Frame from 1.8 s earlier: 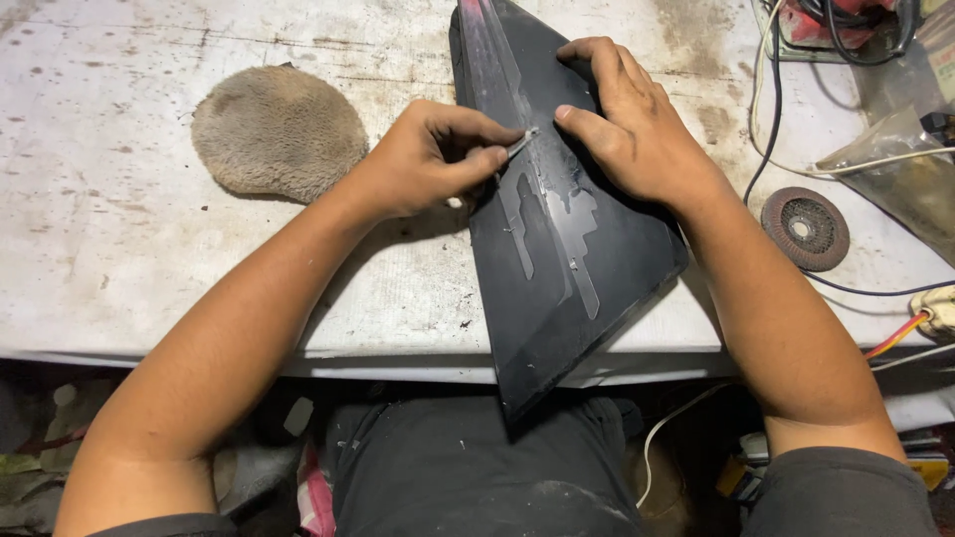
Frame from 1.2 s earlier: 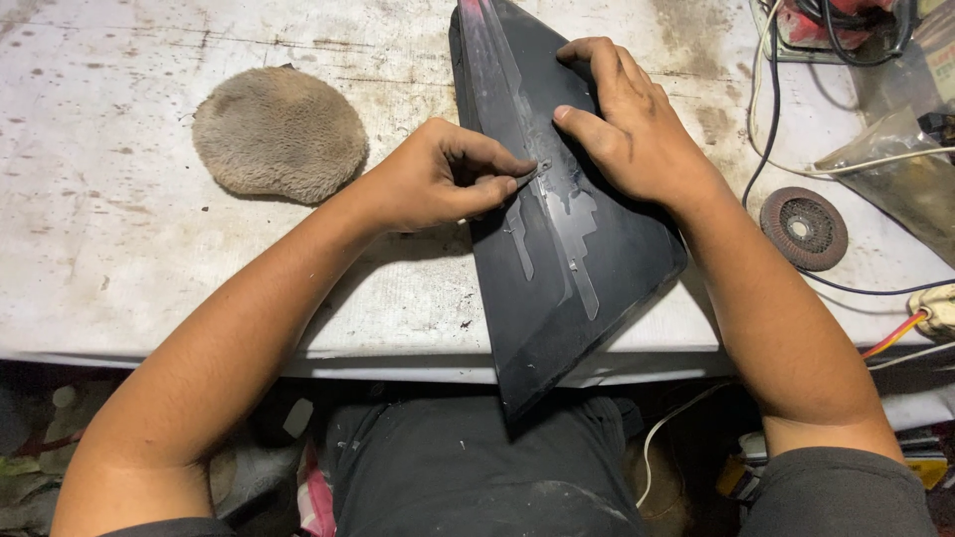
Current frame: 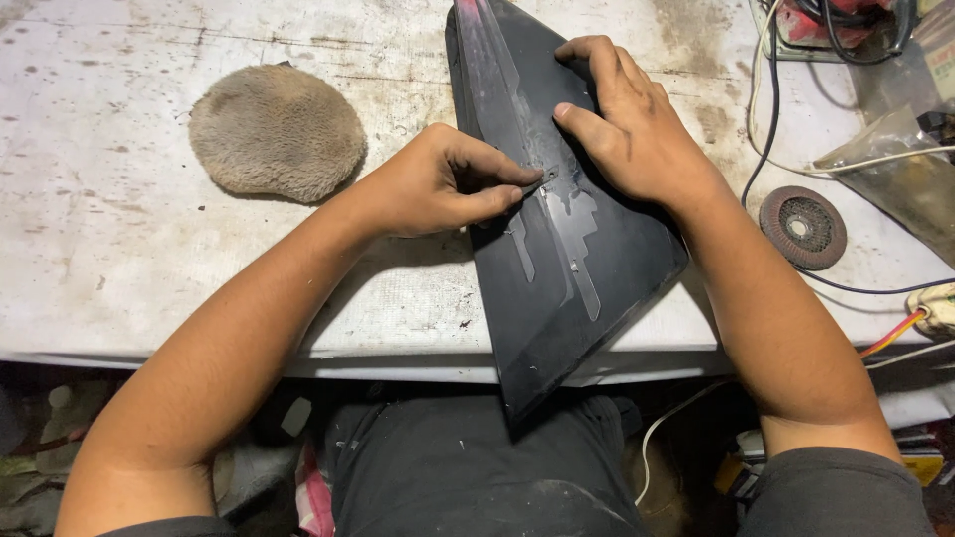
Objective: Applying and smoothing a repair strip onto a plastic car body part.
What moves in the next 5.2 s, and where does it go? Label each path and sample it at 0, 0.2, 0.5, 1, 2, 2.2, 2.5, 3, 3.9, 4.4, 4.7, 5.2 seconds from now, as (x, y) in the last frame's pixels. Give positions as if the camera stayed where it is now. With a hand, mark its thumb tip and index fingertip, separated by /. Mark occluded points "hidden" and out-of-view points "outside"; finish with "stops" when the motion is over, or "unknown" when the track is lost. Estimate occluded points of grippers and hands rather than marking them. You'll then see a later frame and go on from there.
thin metal blade strip: (536, 183) (540, 189) (539, 192) (544, 216) (482, 80) (486, 86) (521, 137) (516, 188) (537, 160) (542, 175) (549, 190) (555, 210)
left hand: (519, 198)/(542, 180) (519, 204)/(541, 189) (521, 208)/(542, 194) (522, 227)/(545, 214) (466, 97)/(480, 59) (470, 106)/(483, 64) (495, 158)/(524, 134) (518, 188)/(491, 151) (510, 189)/(522, 158) (516, 196)/(533, 170) (526, 211)/(549, 188) (532, 221)/(553, 206)
right hand: (565, 109)/(564, 61) (566, 108)/(565, 61) (564, 110)/(563, 62) (567, 108)/(565, 62) (546, 232)/(544, 58) (555, 164)/(574, 37) (572, 121)/(573, 37) (531, 186)/(524, 116) (616, 54)/(597, 58) (606, 42)/(589, 71) (566, 78)/(554, 74) (561, 76)/(554, 73)

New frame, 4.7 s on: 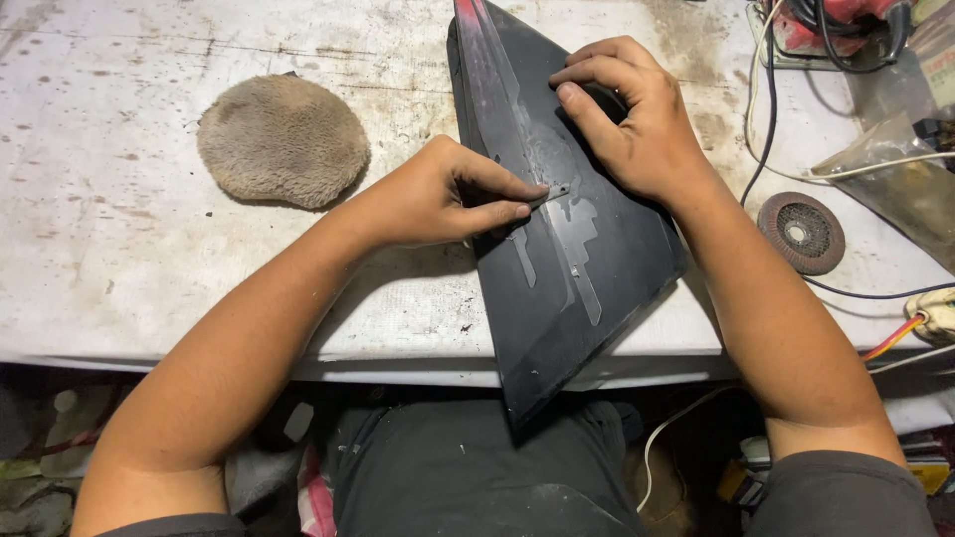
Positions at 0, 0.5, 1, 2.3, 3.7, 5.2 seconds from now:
thin metal blade strip: (548, 197) (554, 216) (548, 194) (582, 245) (531, 132) (534, 135)
left hand: (525, 217)/(548, 195) (531, 227)/(552, 213) (527, 208)/(547, 195) (552, 252)/(578, 246) (508, 145)/(535, 116) (514, 150)/(542, 125)
right hand: (564, 88)/(552, 84) (559, 86)/(553, 83) (561, 87)/(553, 83) (555, 86)/(557, 83) (564, 214)/(558, 203) (557, 207)/(564, 196)

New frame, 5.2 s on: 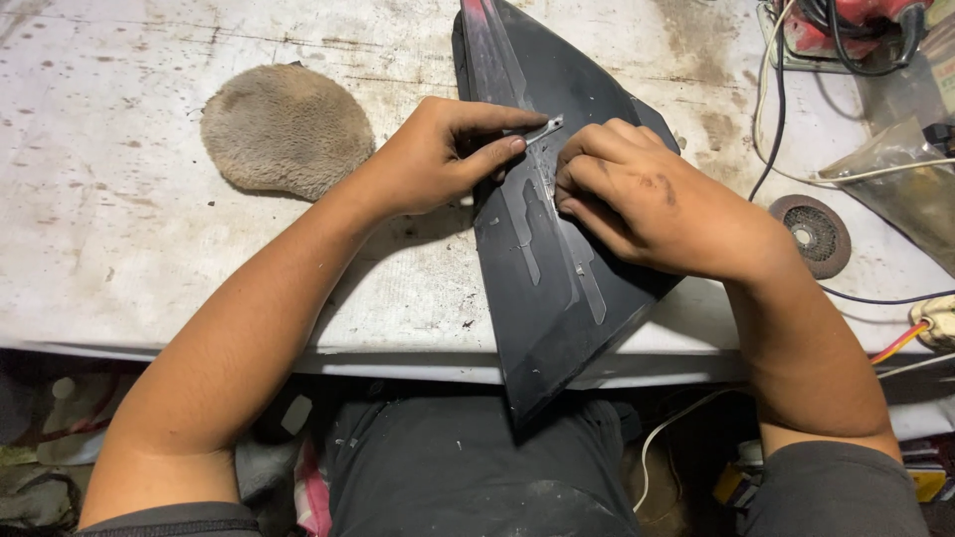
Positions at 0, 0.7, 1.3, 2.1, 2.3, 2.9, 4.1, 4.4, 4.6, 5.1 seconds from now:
thin metal blade strip: (542, 131) (542, 132) (543, 132) (544, 134) (544, 132) (542, 133) (542, 136) (538, 138) (539, 133) (548, 151)
left hand: (521, 146)/(549, 121) (520, 145)/(549, 123) (520, 145)/(550, 123) (523, 145)/(550, 123) (521, 145)/(551, 123) (520, 145)/(549, 125) (520, 147)/(548, 125) (521, 147)/(549, 124) (518, 146)/(543, 123) (524, 167)/(551, 149)
right hand: (563, 204)/(570, 193) (561, 202)/(576, 194) (576, 213)/(569, 193) (570, 215)/(567, 213) (571, 213)/(570, 215) (624, 150)/(619, 150) (581, 243)/(554, 212) (575, 232)/(550, 203) (605, 169)/(582, 111) (613, 160)/(592, 144)

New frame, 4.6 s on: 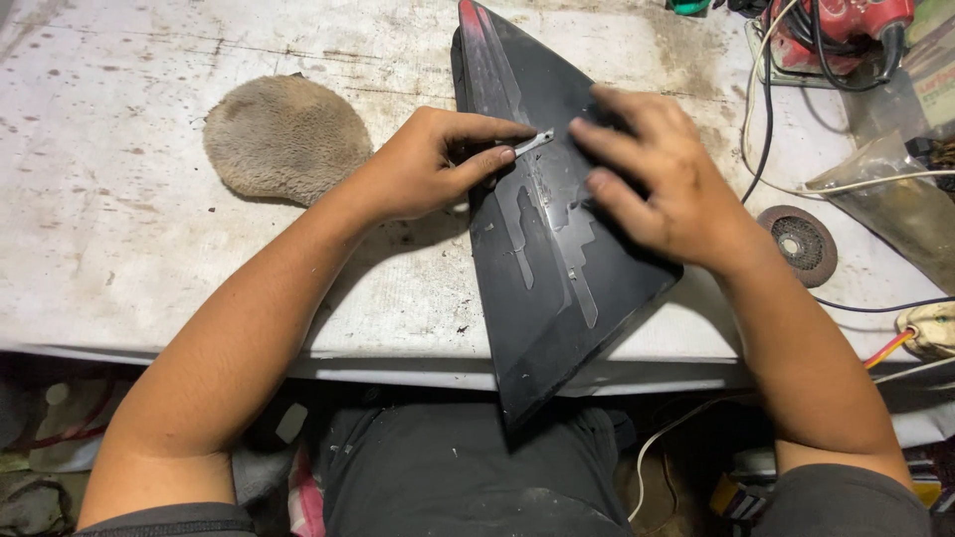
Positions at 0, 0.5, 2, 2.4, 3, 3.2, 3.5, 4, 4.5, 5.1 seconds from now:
black plastic body panel: (561, 218) (560, 218) (560, 219) (560, 219) (560, 218) (561, 216) (560, 213) (530, 183) stops
thin metal blade strip: (533, 143) (541, 161) (550, 206) (556, 217) (534, 177) (525, 162) (530, 153) (516, 156) (520, 160) (514, 175)
left hand: (512, 156)/(536, 133) (517, 176)/(544, 159) (527, 220)/(557, 198) (534, 234)/(563, 211) (511, 192)/(539, 165) (505, 174)/(529, 153) (505, 160)/(535, 143) (494, 156)/(515, 137) (501, 161)/(521, 156) (495, 176)/(508, 175)
right hand: (595, 179)/(574, 123) (604, 170)/(584, 154) (602, 149)/(588, 139) (599, 150)/(589, 139) (604, 165)/(586, 141) (584, 236)/(565, 173) (588, 220)/(566, 167) (599, 137)/(558, 147) (543, 157)/(541, 140) (536, 167)/(533, 167)

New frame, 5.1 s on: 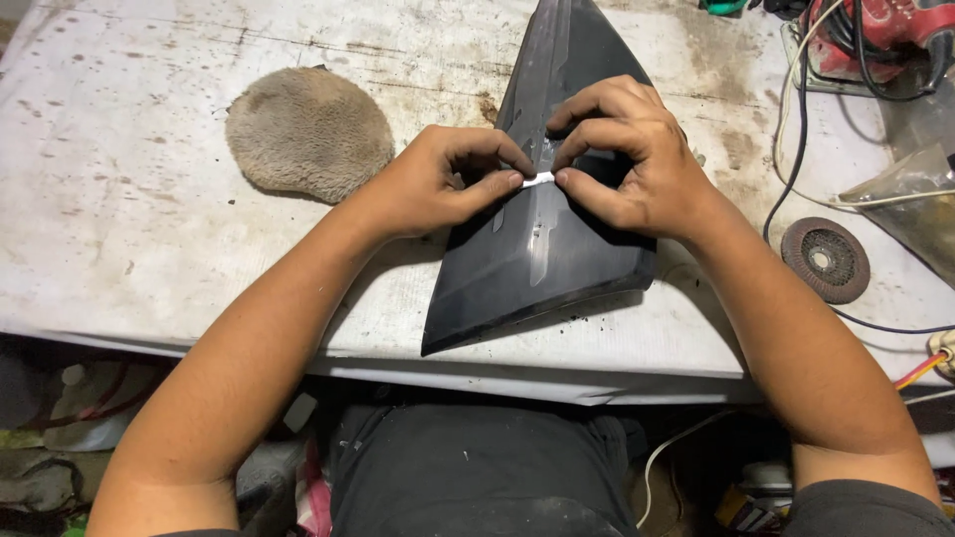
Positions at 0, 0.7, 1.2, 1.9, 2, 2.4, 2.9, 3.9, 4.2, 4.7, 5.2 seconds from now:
thin metal blade strip: (539, 179) (535, 181) (531, 188) (526, 200) (528, 188) (528, 186) (526, 202) (527, 193) stops
left hand: (519, 179)/(532, 179) (517, 180)/(532, 177) (513, 189)/(529, 185) (506, 201)/(525, 194) (507, 187)/(524, 183) (508, 196)/(534, 179) (505, 211)/(536, 198) (507, 197)/(536, 186) stops
right hand: (562, 172)/(559, 172) (557, 170)/(560, 173) (548, 173)/(552, 181) (547, 190)/(546, 197) (558, 185)/(549, 182) (563, 176)/(547, 175) (557, 188)/(548, 196) (564, 181)/(550, 188) (559, 175)/(549, 181) stops

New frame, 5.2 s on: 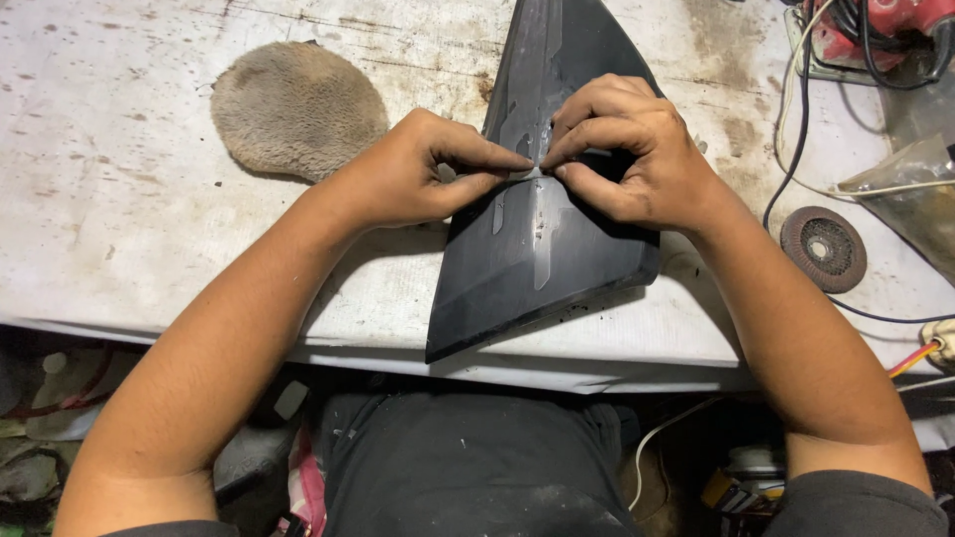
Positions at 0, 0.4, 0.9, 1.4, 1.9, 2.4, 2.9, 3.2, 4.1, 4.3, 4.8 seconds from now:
thin metal blade strip: (525, 175) (526, 185) (528, 179) (528, 191) (527, 200) (527, 212) (535, 217) (522, 186) stops
left hand: (502, 181)/(533, 167) (500, 191)/(531, 178) (505, 187)/(534, 172) (507, 200)/(534, 184) (508, 210)/(534, 196) (505, 223)/(535, 208) (506, 222)/(535, 213) (507, 191)/(531, 180) stops
right hand: (561, 161)/(547, 167) (558, 171)/(549, 179) (564, 167)/(552, 175) (559, 176)/(550, 184) (559, 187)/(550, 195) (559, 200)/(551, 208) (558, 236)/(538, 198) (540, 220)/(546, 214) (544, 224)/(547, 224) (558, 241)/(556, 244) (552, 232)/(547, 224)

